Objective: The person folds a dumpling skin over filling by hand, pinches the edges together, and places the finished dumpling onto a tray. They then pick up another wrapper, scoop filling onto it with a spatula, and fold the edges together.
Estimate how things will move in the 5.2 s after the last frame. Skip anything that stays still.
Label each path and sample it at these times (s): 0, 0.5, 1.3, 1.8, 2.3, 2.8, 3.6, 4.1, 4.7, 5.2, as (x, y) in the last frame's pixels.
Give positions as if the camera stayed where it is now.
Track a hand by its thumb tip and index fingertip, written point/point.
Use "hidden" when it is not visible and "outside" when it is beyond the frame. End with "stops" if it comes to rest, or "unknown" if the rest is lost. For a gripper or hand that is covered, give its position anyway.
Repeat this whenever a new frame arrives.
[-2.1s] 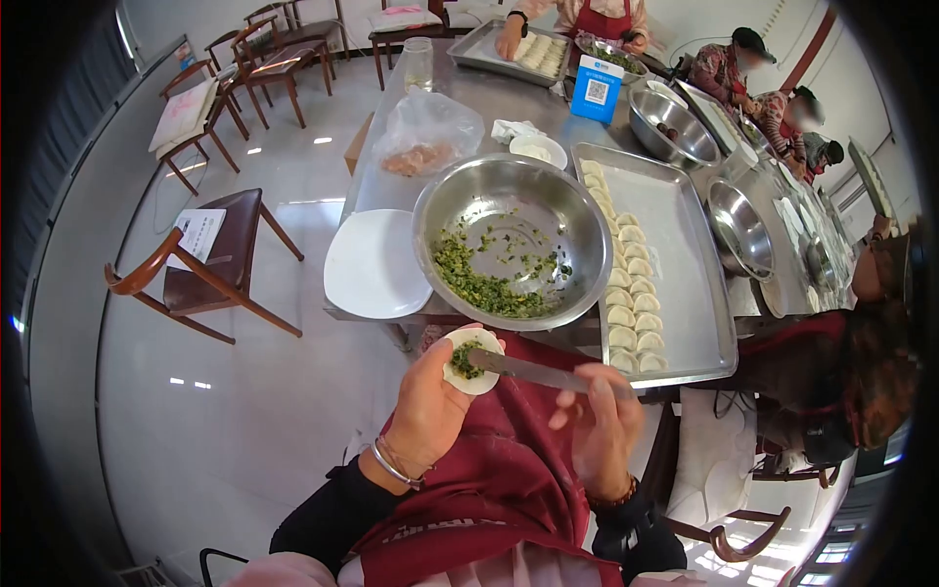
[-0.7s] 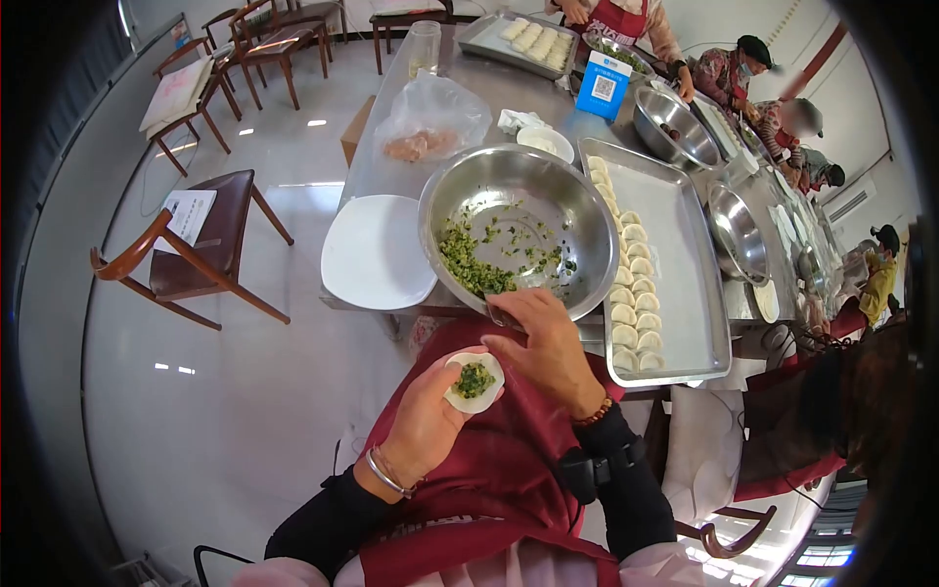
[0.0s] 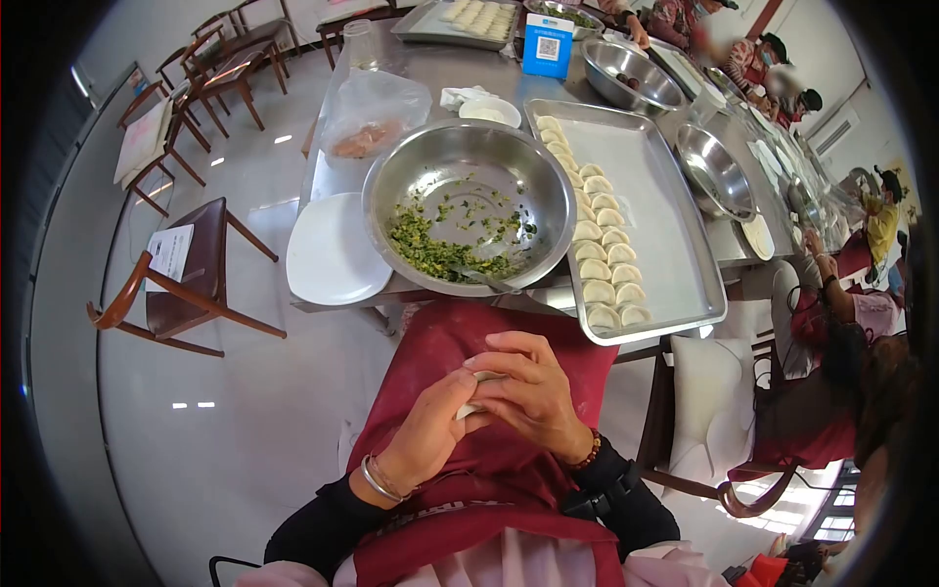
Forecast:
dumpling with green filling: (472, 399) (484, 407) (462, 392) (463, 403) (438, 393) (418, 375) (466, 386) (471, 397) (479, 406) (485, 413)
flat metal filling spatula: (496, 283) (496, 283) (484, 238) (430, 254) (417, 279) stops
left hand: (466, 377)/(496, 368) (495, 424)/(504, 398) (468, 403)/(482, 377) (469, 415)/(479, 394) (447, 403)/(455, 376) (429, 383)/(431, 352) (482, 396)/(477, 359) (488, 401)/(484, 362) (483, 408)/(486, 371) (488, 425)/(493, 381)
right hand: (480, 401)/(477, 389) (504, 378)/(500, 362) (511, 216)/(511, 217) (424, 254)/(428, 248) (416, 298)/(414, 270) (459, 376)/(460, 340) (485, 389)/(492, 377) (491, 392)/(498, 372) (491, 407)/(506, 397) (493, 416)/(504, 402)

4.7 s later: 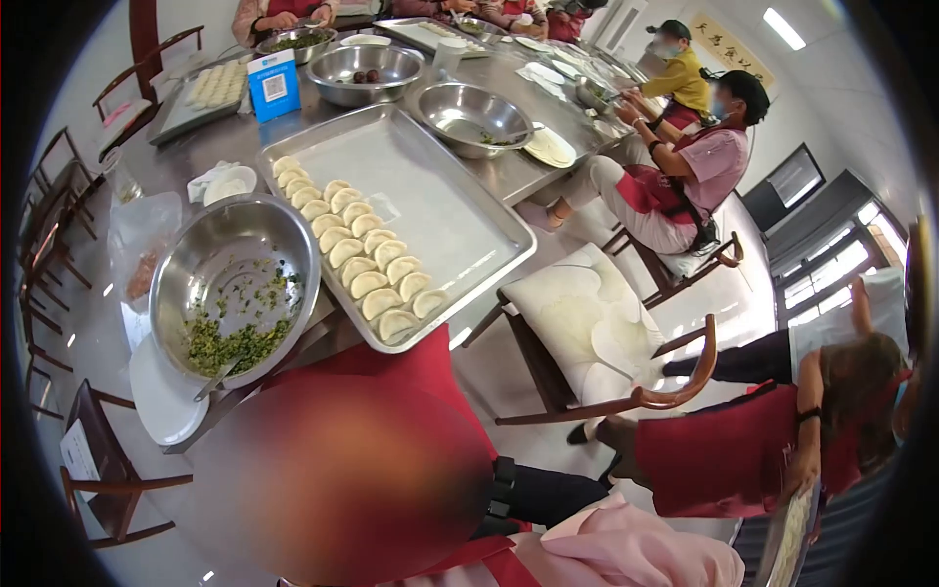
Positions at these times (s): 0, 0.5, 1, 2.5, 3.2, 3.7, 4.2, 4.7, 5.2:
dumpling with green filling: (300, 476) (309, 479) (305, 484) (305, 492) (309, 492) (310, 485) (314, 491) (318, 482) (327, 491)
left hand: (314, 472)/(298, 439) (321, 487)/(302, 447) (325, 491)/(303, 451) (322, 493)/(292, 454) (325, 496)/(296, 453) (327, 493)/(307, 457) (327, 490)/(302, 448) (322, 488)/(301, 447) (329, 486)/(325, 456)
right hand: (309, 472)/(312, 458) (315, 479)/(311, 464) (318, 487)/(306, 471) (316, 491)/(302, 474) (316, 491)/(304, 476) (316, 490)/(304, 475) (313, 487)/(303, 476) (319, 485)/(309, 471) (320, 492)/(306, 478)

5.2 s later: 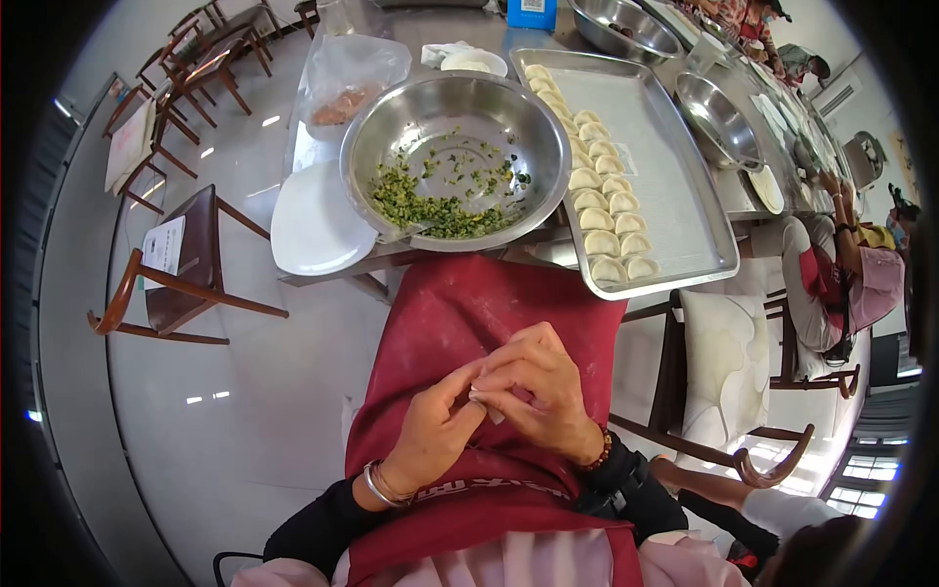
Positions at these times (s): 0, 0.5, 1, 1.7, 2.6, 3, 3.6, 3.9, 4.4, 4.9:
left hand: (485, 395)/(497, 363) (490, 398)/(497, 367) (489, 402)/(494, 373) (492, 396)/(489, 360) (494, 401)/(494, 361) (493, 402)/(495, 365) (499, 403)/(504, 374) (495, 406)/(501, 388) (499, 407)/(504, 367) (502, 414)/(506, 384)
right hand: (478, 397)/(480, 378) (481, 391)/(482, 380) (477, 399)/(473, 385) (482, 400)/(475, 374) (485, 394)/(483, 372) (486, 396)/(481, 363) (479, 394)/(479, 362) (482, 399)/(480, 379) (491, 394)/(489, 358) (484, 400)/(484, 373)

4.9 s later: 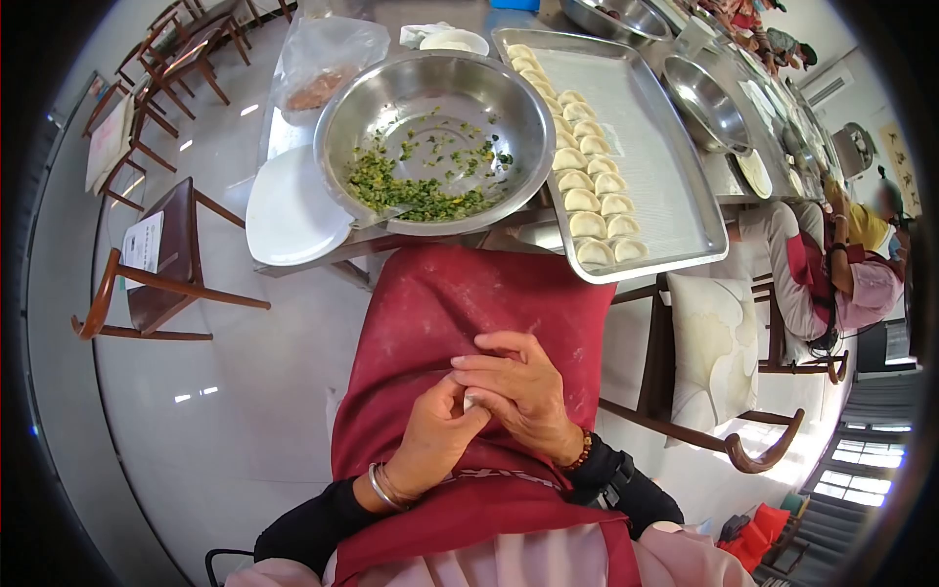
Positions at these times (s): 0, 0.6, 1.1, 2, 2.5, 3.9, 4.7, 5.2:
dumpling with green filling: (472, 401) (474, 388) (481, 388) (498, 378) hidden (559, 92) stops
left hand: (488, 406)/(491, 374) (488, 398)/(494, 363) (490, 394)/(498, 370) (499, 390)/(507, 379) (491, 336)/(505, 319) (439, 300)/(452, 294) (441, 305)/(455, 296) (439, 312)/(450, 304)
right hand: (469, 392)/(468, 363) (481, 390)/(476, 354) (492, 389)/(489, 373) (490, 385)/(479, 347) (583, 281)/(568, 259) (558, 83)/(548, 77) (572, 88)/(568, 87) (560, 76)/(559, 64)

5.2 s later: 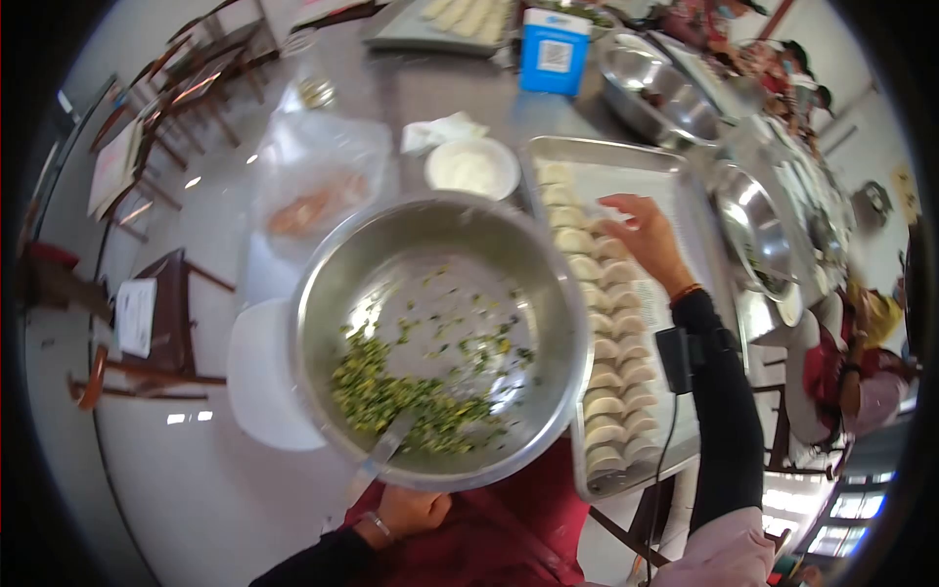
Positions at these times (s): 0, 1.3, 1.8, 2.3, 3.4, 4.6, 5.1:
white rounded square plate: (286, 376) (286, 376) (286, 376) (288, 379) hidden (266, 340) (250, 349)
left hand: (437, 493)/(448, 485) (429, 498)/(436, 493) (415, 497)/(422, 492) (290, 429)/(306, 423) unknown
right hand: (605, 224)/(604, 203) (479, 309)/(469, 277) (432, 482)/(410, 458) (569, 550)/(574, 536) unknown

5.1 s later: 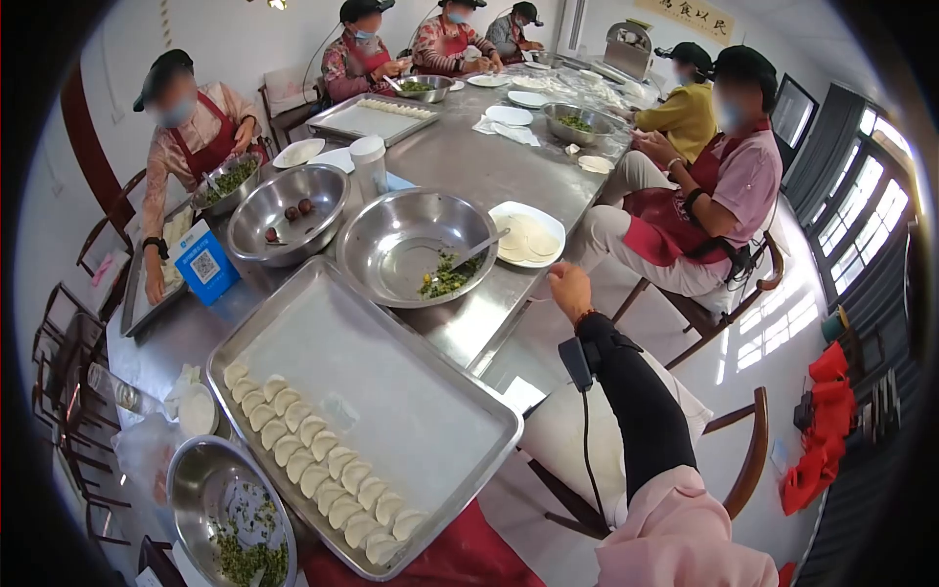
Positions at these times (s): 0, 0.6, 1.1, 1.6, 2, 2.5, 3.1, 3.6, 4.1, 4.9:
stack of round dumpling wrappers: (527, 238) (522, 237) (522, 237) (523, 237) (540, 242) (536, 221) (475, 184) (129, 535) outside outside
white rounded square plate: (207, 575) (207, 584) (207, 582) (208, 580) (208, 578) (209, 584) (209, 578) (202, 586) outside outside

